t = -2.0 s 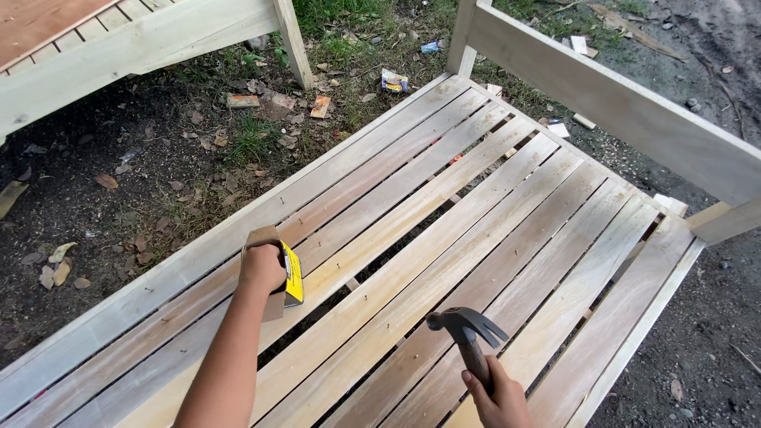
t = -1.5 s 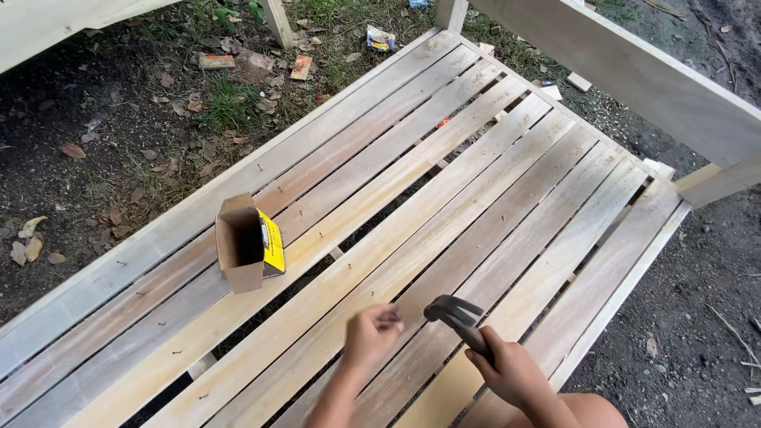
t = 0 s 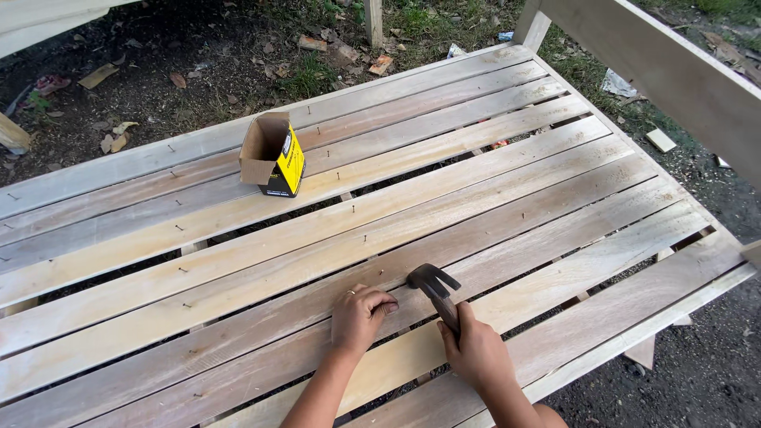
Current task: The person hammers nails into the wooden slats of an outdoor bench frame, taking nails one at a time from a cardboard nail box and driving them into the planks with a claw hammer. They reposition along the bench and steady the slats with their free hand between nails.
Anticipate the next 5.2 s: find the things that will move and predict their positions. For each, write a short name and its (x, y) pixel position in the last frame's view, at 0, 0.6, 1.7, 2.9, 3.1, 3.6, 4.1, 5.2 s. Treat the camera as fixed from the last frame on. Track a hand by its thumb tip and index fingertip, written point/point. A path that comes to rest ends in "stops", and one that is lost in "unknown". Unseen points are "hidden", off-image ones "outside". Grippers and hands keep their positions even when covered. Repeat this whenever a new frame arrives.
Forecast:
claw hammer: (442, 301) (444, 325) (446, 276) (529, 310) (519, 312) (525, 311) (522, 307) (518, 304)
yellow and black cardboard nail box: (272, 156) (272, 156) (272, 156) (457, 239) (459, 236) stops
small steel nail: hidden hidden hidden hidden hidden (460, 213) (406, 308) (459, 304)
left hand: (397, 306)/(391, 303) (403, 310)/(400, 306) (314, 203)/(296, 184) (469, 240)/(460, 236) (470, 233)/(465, 230) (457, 213)/(452, 212) (412, 307)/(403, 312) (466, 295)/(466, 295)
right hand: (442, 324)/(457, 318) (441, 353)/(457, 347) (434, 298)/(441, 313) (511, 330)/(512, 335) (502, 327)/(508, 330) (505, 325)/(510, 337) (505, 317)/(509, 331) (502, 314)/(507, 323)

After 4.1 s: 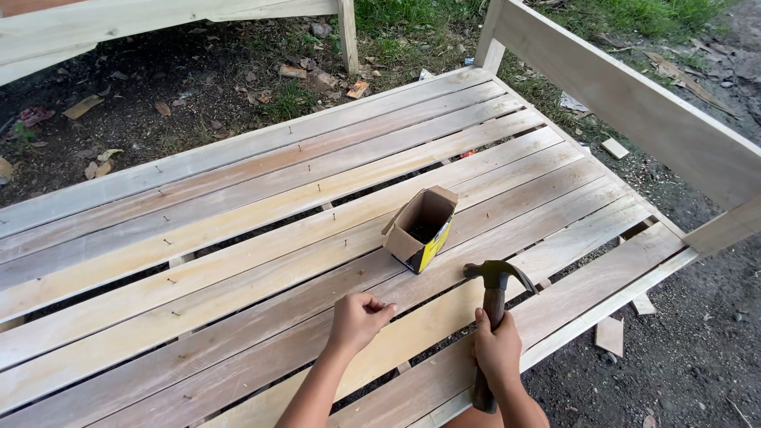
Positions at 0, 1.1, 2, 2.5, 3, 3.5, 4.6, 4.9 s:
claw hammer: (493, 300) (490, 298) (493, 298) (498, 295) (497, 296) (498, 297) (467, 344) (446, 346)
small steel nail: (388, 308) (438, 302) (425, 300) (379, 317) (390, 330) (393, 338) (375, 334) (376, 332)
left hand: (392, 306)/(384, 312) (441, 292)/(442, 292) (428, 298)/(422, 296) (380, 314)/(377, 310) (397, 331)/(391, 331) (401, 339)/(393, 336) (378, 335)/(371, 335) (376, 335)/(371, 335)
right hand: (478, 310)/(483, 324) (476, 307)/(482, 317) (478, 309)/(484, 316) (483, 304)/(488, 312) (483, 302)/(486, 315) (483, 303)/(487, 315) (458, 378)/(477, 354) (444, 371)/(458, 368)

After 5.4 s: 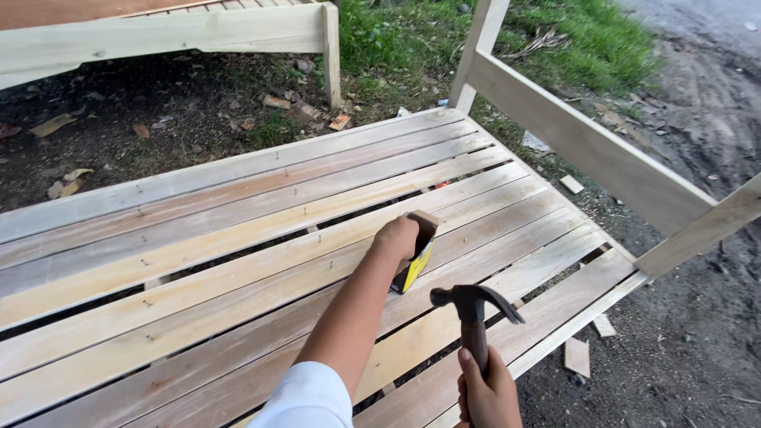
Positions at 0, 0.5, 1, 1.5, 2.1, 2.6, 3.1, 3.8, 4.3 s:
claw hammer: (473, 329) (468, 348) (453, 344) (445, 350) (459, 406) (457, 425) outside outside (466, 413)
small steel nail: hidden hidden hidden (373, 334) (367, 401) (397, 409) (404, 423) (401, 412) (401, 412)
left hand: (418, 239)/(419, 238) (421, 245)/(421, 242) (410, 250)/(405, 247) (381, 339)/(376, 340) (380, 403)/(377, 396) (401, 412)/(396, 411) (402, 421)/(398, 418) (393, 420)/(389, 417) (384, 412)/(381, 412)
right hand: (459, 347)/(462, 361) (459, 370)/(461, 374) (443, 365)/(445, 373) (436, 367)/(445, 374) outside/(464, 419) outside/(472, 427) outside outside outside/(476, 402)

